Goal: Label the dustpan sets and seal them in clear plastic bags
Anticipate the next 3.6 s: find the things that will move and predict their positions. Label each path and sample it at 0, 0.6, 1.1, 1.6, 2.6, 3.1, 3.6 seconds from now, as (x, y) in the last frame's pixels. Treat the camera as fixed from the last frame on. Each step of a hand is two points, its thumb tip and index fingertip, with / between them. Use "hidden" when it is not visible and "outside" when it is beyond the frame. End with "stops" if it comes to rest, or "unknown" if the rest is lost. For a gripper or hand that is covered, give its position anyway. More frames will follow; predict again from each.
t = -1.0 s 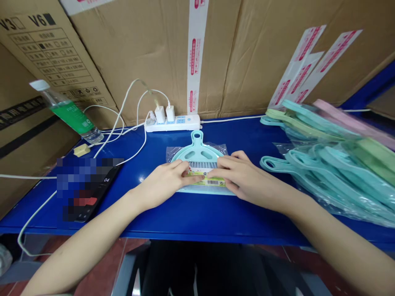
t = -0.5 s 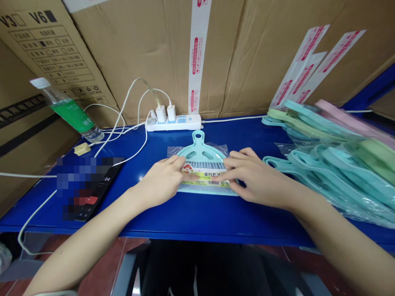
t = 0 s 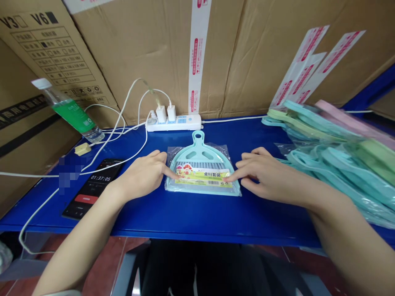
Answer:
left hand: (159, 169)/(176, 179) (173, 172)/(170, 178) (192, 174)/(174, 174) (192, 178)/(197, 180) (160, 171)/(172, 179) (176, 174)/(170, 178) (180, 178)/(192, 174)
right hand: (240, 175)/(223, 187) (219, 174)/(230, 184) (204, 175)/(225, 181) (207, 173)/(220, 179) (232, 175)/(244, 177) (234, 179)/(242, 179) (219, 172)/(219, 176)

